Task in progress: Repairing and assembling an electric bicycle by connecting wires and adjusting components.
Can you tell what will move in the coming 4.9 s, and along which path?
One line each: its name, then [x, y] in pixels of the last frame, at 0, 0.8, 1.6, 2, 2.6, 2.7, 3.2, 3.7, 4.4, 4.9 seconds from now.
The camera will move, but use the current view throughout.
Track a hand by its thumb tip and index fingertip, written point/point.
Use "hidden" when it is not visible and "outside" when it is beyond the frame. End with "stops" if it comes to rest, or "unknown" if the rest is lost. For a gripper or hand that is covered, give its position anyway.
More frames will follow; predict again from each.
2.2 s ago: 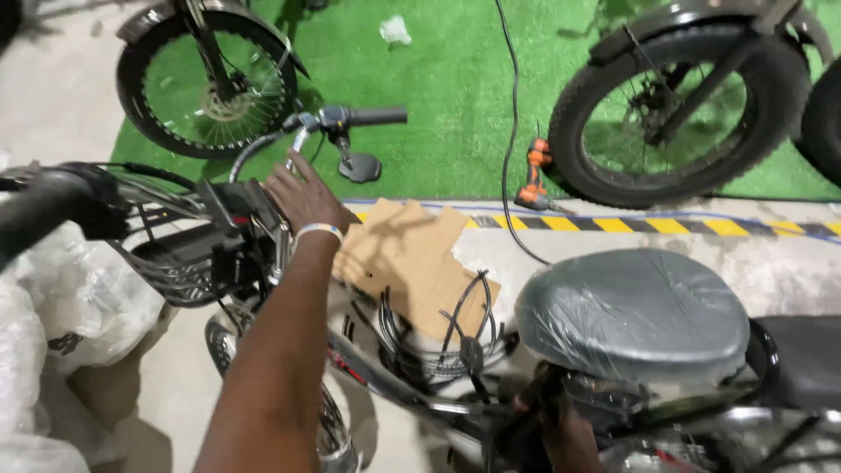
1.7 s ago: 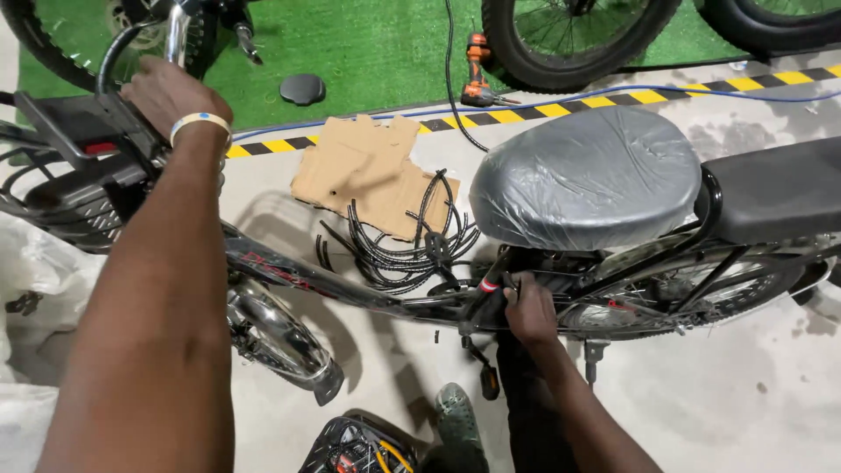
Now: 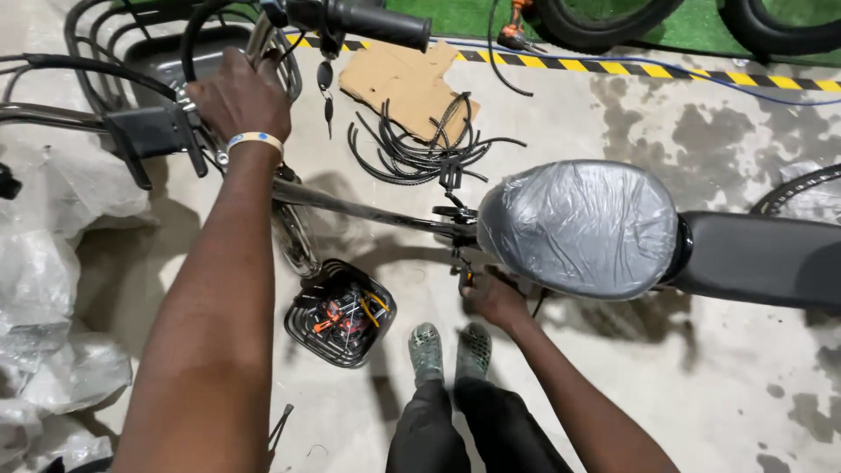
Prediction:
black electric bicycle with plastic-wrapped saddle: [453, 231] [473, 239] [495, 180] [518, 138] [502, 112] [502, 110] [480, 109] [458, 137] [493, 114] [506, 141]
left hand: [267, 64]/[251, 72] [591, 217]/[532, 170] [596, 127]/[540, 166] [560, 84]/[534, 125] [520, 55]/[498, 97] [516, 50]/[506, 90] [486, 125]/[471, 108] [520, 152]/[503, 89] [550, 135]/[518, 79] [512, 220]/[493, 170]
right hand: [465, 290]/[478, 290] [572, 242]/[631, 199] [691, 201]/[675, 235] [674, 143]/[675, 181] [650, 75]/[665, 107] [656, 61]/[669, 92] [569, 84]/[657, 19] [540, 122]/[621, 40] [552, 139]/[604, 68] [497, 181]/[538, 105]

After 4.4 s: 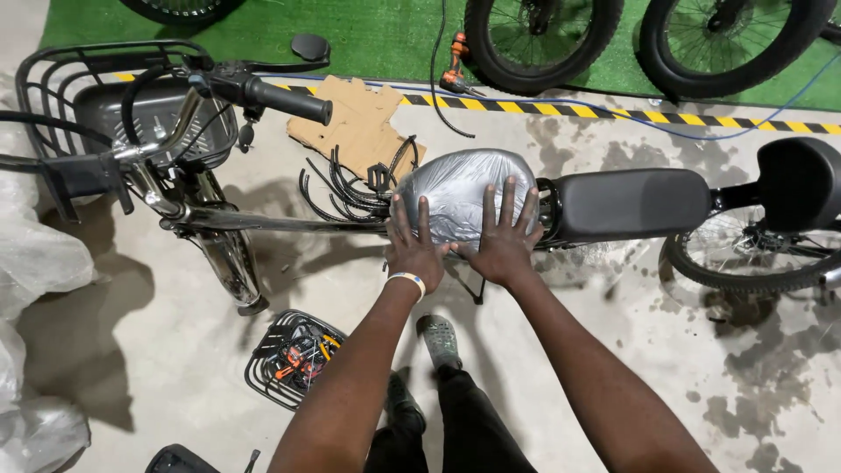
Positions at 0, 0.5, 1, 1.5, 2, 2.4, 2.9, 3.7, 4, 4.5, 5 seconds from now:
black electric bicycle with plastic-wrapped saddle: [401, 226] [449, 177] stops
black wire basket of tools: [294, 359] [294, 359] [294, 359] [298, 358] [312, 359] stops
left hand: [449, 242]/[420, 197] [427, 305]/[409, 263] [303, 385]/[286, 372] [293, 382]/[285, 389] [266, 351]/[251, 346] [314, 245]/[298, 240] [421, 258]/[424, 262] [386, 215]/[386, 210] [401, 238]/[398, 237] [386, 179]/[386, 179] [478, 36]/[458, 52]
right hand: [450, 245]/[488, 187] [409, 279]/[437, 219] [300, 360]/[318, 343] [297, 348]/[316, 327] [334, 183]/[336, 168] [387, 202]/[403, 180] [426, 264]/[427, 262] [437, 206]/[442, 209] [450, 231]/[455, 236] [507, 92]/[505, 98] [532, 62]/[551, 82]

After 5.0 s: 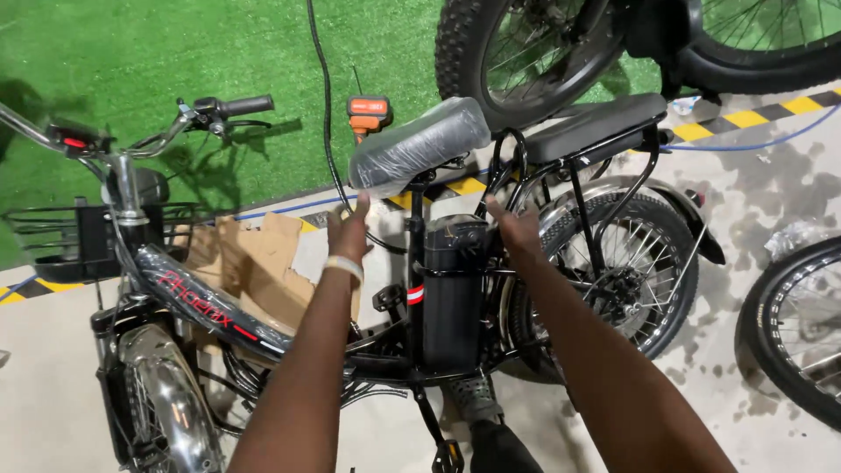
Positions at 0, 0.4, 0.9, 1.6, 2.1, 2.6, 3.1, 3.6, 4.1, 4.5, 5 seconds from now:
black electric bicycle with plastic-wrapped saddle: [407, 335] [406, 336] [414, 366] outside outside outside outside outside outside outside outside
left hand: [368, 193]/[345, 209] [379, 158]/[345, 174] [373, 239]/[387, 253] outside outside outside outside outside outside outside outside
right hand: [484, 197]/[526, 203] [485, 205]/[496, 209] [533, 287]/[538, 288] outside outside outside outside outside outside outside outside

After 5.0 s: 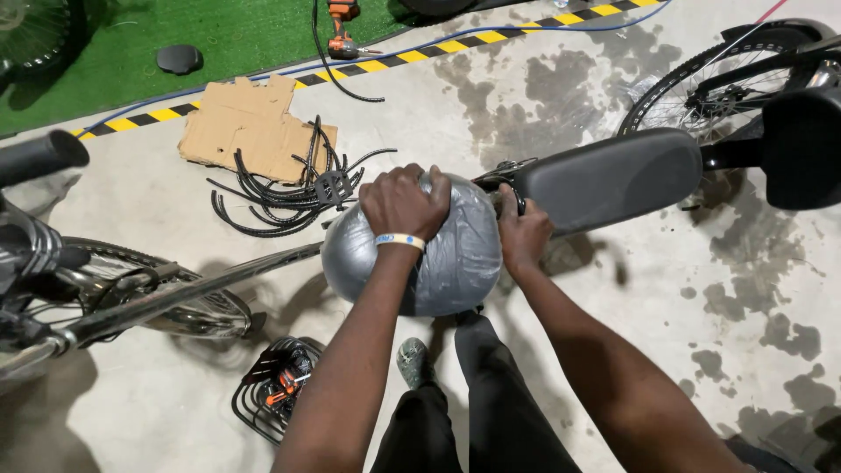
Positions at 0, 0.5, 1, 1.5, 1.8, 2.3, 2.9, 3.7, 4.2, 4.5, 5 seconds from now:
black electric bicycle with plastic-wrapped saddle: [348, 246] [351, 233] [357, 236] [357, 236] [353, 244] [354, 244] [370, 252] [361, 248] stops
black wire basket of tools: [280, 389] [280, 389] [280, 389] [280, 389] [280, 389] [280, 389] [280, 389] [280, 389] [280, 389] [282, 400] [304, 424]
left hand: [436, 170]/[422, 181] [415, 130]/[396, 145] [293, 210]/[283, 188] outside outside outside [133, 461]/outside outside outside [267, 452]/[264, 456] outside
right hand: [505, 187]/[512, 216] [420, 125]/[450, 103] [284, 209]/[309, 186] [278, 226]/[311, 202] [283, 299]/[293, 237] [294, 319]/[300, 263] [333, 358]/[303, 295] [385, 429]/[389, 402] [324, 430]/[336, 408] [269, 427]/[297, 384] [285, 405]/[301, 403]

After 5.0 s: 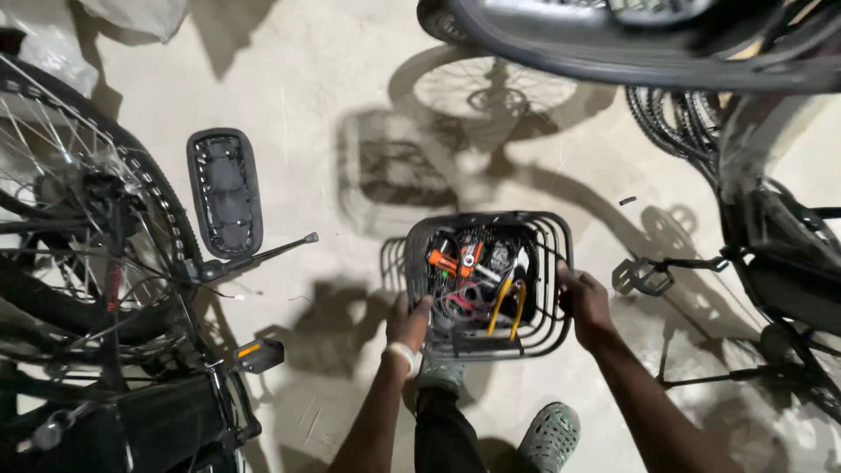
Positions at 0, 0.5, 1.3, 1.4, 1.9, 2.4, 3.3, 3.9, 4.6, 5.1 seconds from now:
black wire basket of tools: [486, 285] outside hidden outside outside outside outside outside outside outside
left hand: [428, 295]/[421, 305] outside unknown
right hand: [556, 267]/[561, 286] outside unknown

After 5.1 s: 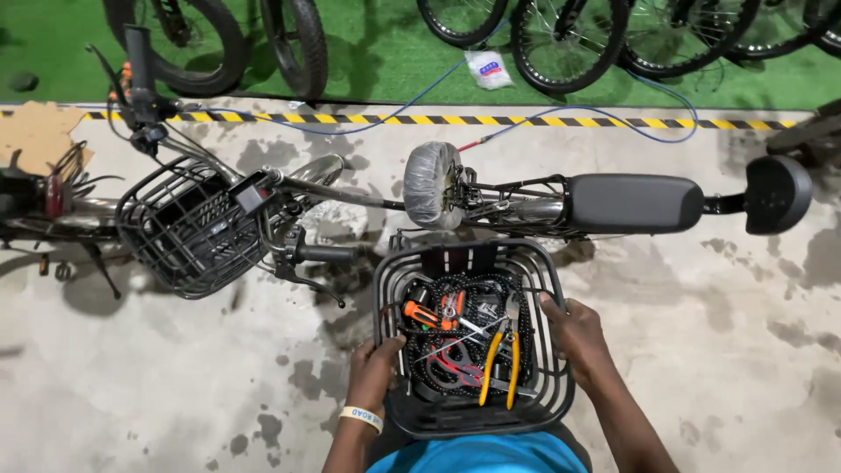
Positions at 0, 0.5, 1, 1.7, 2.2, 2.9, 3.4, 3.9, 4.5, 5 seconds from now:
black wire basket of tools: [470, 339] [481, 354] [484, 358] [469, 347] [470, 345] [470, 346] [445, 358] [350, 391] [262, 412] [272, 401]
left hand: [401, 337]/[394, 353] [415, 369]/[411, 377] [415, 371]/[408, 383] [404, 374]/[397, 390] [405, 373]/[398, 387] [405, 373]/[400, 385] [384, 392]/[386, 406] [290, 422]/[289, 441] [202, 442]/[209, 455] [221, 431]/[223, 446]
right hand: [542, 294]/[549, 312] [541, 298]/[551, 313] [535, 305]/[550, 317] [517, 290]/[523, 284] [521, 289]/[527, 285] [521, 288]/[523, 295] [492, 303]/[498, 297] [396, 335]/[415, 350] [309, 370]/[326, 380] [313, 358]/[328, 358]

